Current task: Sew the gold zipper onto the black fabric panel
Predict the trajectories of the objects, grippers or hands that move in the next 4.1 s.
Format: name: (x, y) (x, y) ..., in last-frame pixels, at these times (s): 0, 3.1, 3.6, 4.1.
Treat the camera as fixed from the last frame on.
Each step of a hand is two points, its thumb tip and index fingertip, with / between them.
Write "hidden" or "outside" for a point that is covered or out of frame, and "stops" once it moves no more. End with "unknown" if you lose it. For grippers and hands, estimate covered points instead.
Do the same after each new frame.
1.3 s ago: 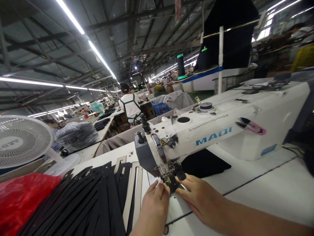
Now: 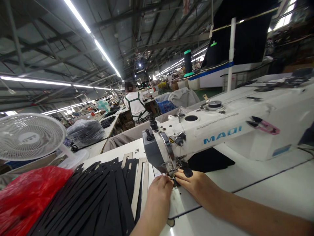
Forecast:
black fabric panel with gold zipper: (205, 161) (228, 193) (233, 199) (226, 207)
left hand: (171, 183)/(175, 185) (214, 214)/(217, 208) (222, 227)/(225, 209) (181, 210)/(187, 201)

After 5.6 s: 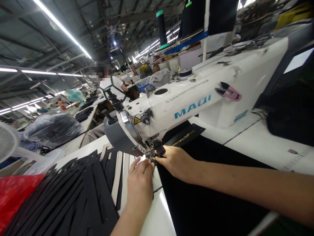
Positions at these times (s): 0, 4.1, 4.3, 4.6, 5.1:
black fabric panel with gold zipper: (209, 193) (209, 187) (206, 180) (203, 180) (203, 181)
left hand: (152, 165)/(155, 167) (159, 192)/(165, 165) (159, 193)/(163, 166) (157, 190)/(163, 164) (160, 192)/(165, 164)

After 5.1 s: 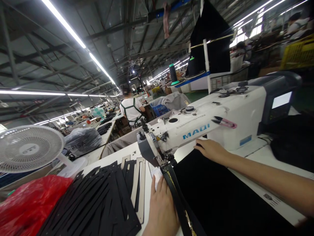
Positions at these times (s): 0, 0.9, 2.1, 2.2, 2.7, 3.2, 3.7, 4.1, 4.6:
black fabric panel with gold zipper: (213, 195) (204, 194) (215, 195) (216, 194) (210, 184) (198, 169) (194, 165) stops
left hand: (175, 200)/(178, 175) (175, 205)/(174, 184) (176, 226)/(186, 211) (177, 223)/(187, 211) (172, 208)/(184, 199) (165, 189)/(175, 183) (166, 189)/(175, 180) (165, 192)/(175, 190) (165, 185)/(173, 184)
right hand: (196, 148)/(197, 150) (177, 183)/(168, 175) outside outside (198, 225)/(188, 228) (184, 196)/(176, 199) (177, 192)/(167, 183) (177, 184)/(170, 183) (172, 175)/(170, 180)

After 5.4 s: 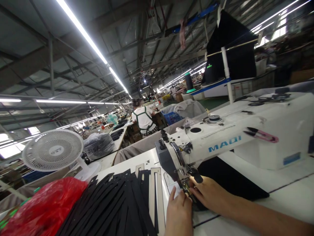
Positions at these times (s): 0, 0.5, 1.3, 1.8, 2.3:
black fabric panel with gold zipper: (221, 177) (223, 177) (219, 176) (212, 176) (214, 178)
left hand: (186, 204)/(195, 200) (187, 202)/(196, 194) (187, 199)/(195, 196) (186, 199)/(189, 201) (188, 204)/(193, 206)
right hand: (191, 186)/(189, 191) (190, 180)/(189, 185) (199, 198)/(191, 199) (219, 163)/(230, 164) (227, 166)/(225, 166)

